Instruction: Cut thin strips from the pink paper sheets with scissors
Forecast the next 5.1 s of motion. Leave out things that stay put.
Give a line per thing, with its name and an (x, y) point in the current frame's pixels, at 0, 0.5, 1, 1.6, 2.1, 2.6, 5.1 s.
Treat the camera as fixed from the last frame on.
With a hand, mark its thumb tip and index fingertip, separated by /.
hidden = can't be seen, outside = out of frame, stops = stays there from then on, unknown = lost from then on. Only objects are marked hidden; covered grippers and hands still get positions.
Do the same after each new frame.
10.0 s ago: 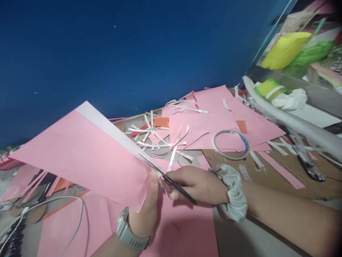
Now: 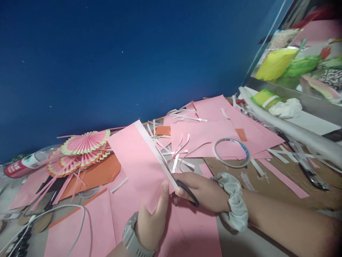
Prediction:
right hand: (170, 188)/(172, 198) (170, 187)/(171, 197) (170, 187)/(174, 198) (171, 185)/(170, 196) (170, 184)/(170, 195) (171, 184)/(171, 194) (173, 181)/(171, 193)

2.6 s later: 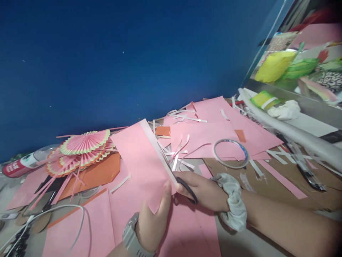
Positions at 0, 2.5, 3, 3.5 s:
left hand: (170, 185)/(172, 186) (169, 182)/(175, 184) (171, 182)/(177, 180) (171, 182)/(174, 178)

